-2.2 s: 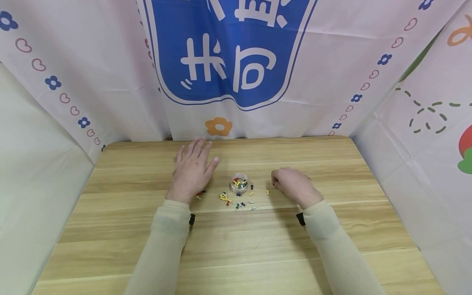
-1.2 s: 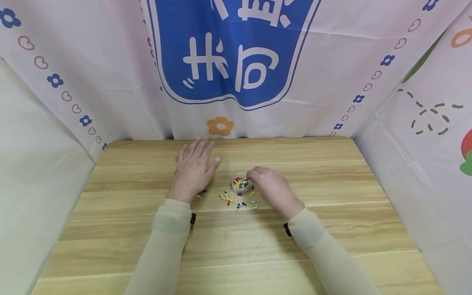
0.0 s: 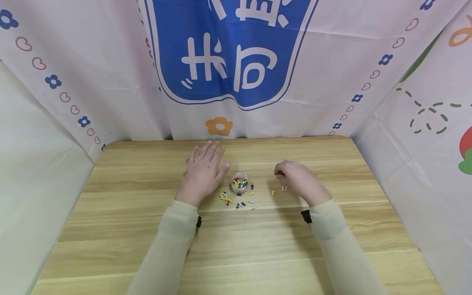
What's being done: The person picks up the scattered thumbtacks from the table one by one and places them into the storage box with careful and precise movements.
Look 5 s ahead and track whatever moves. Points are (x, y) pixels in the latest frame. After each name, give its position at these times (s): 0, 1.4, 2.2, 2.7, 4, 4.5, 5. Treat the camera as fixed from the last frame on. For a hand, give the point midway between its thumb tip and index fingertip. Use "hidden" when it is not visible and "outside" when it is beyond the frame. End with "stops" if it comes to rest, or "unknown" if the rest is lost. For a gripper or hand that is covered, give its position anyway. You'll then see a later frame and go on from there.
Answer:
white thumbtack: (285, 188) (286, 186) (259, 177) (245, 180) hidden hidden hidden
right hand: (269, 177) (280, 187) (252, 177) (239, 183) (266, 179) (276, 188) (273, 188)

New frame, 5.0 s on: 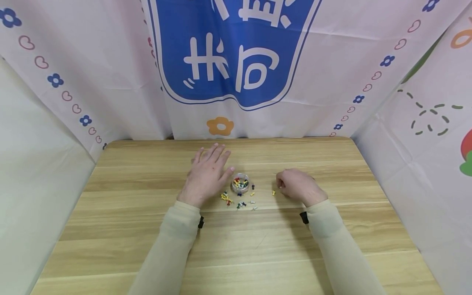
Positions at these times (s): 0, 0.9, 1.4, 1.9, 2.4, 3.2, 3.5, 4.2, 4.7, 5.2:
white thumbtack: (281, 188) (251, 180) hidden hidden hidden hidden hidden hidden hidden hidden
black thumbtack: (205, 191) (205, 191) (205, 191) (205, 191) (205, 190) (211, 186) (215, 185) (235, 178) hidden hidden
left hand: (225, 159) (218, 157) (210, 163) (201, 184) (197, 189) (203, 187) (207, 185) (228, 179) (234, 181) (229, 180)
right hand: (274, 189) (242, 181) (237, 180) (237, 166) (241, 162) (246, 159) (247, 159) (255, 154) unknown

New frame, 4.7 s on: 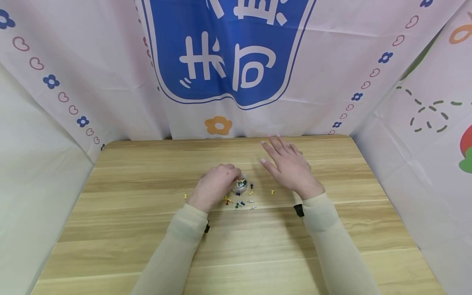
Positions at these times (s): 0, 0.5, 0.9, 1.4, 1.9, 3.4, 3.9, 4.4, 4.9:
red thumbtack: hidden hidden hidden hidden (202, 191) (221, 184) (231, 178) hidden hidden
left hand: (232, 180) (227, 179) (221, 180) (209, 183) (198, 191) (214, 184) (224, 181) (233, 180) (224, 182)

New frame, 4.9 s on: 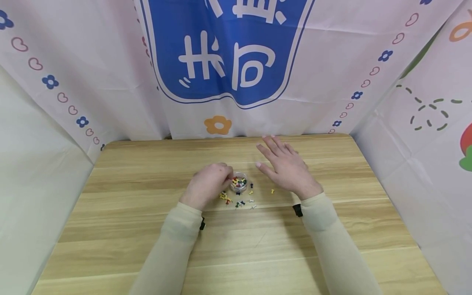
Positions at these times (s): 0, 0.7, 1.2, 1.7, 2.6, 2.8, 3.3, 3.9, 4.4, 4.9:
white thumbtack: hidden (223, 192) (220, 192) (219, 192) (234, 180) (237, 178) hidden hidden hidden hidden
left hand: (224, 182) (218, 192) (213, 192) (212, 191) unknown

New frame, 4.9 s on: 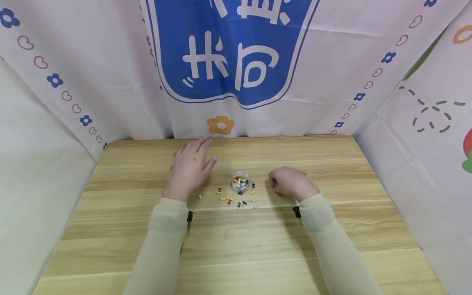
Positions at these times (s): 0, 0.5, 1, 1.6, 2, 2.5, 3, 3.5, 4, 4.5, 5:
yellow thumbtack: (273, 188) (271, 185) (266, 183) (260, 182) (250, 180) (244, 178) hidden hidden hidden hidden hidden
dark blue thumbtack: (254, 185) (254, 185) (254, 185) (254, 185) (254, 185) (254, 185) (254, 185) (252, 184) (254, 175) (242, 183) (242, 183)
right hand: (269, 189) (267, 187) (262, 186) (255, 186) (244, 181) (238, 180) (245, 178) (246, 187) (246, 178) (237, 175) (250, 155)

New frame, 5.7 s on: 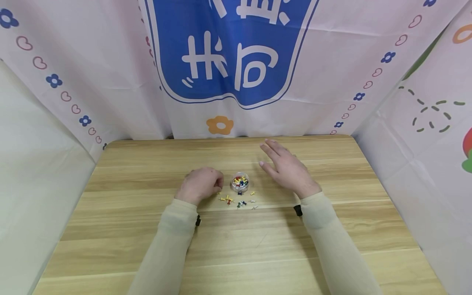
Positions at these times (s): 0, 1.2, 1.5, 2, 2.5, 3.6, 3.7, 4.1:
green thumbtack: (220, 188) (225, 177) (238, 178) (240, 179) hidden hidden hidden hidden
yellow thumbtack: (227, 197) (227, 197) (227, 197) (227, 197) (227, 197) (228, 196) (227, 195) (226, 187)
left hand: (214, 190) (219, 179) (230, 178) (231, 178) (221, 187) (221, 196) (220, 195) (218, 190)

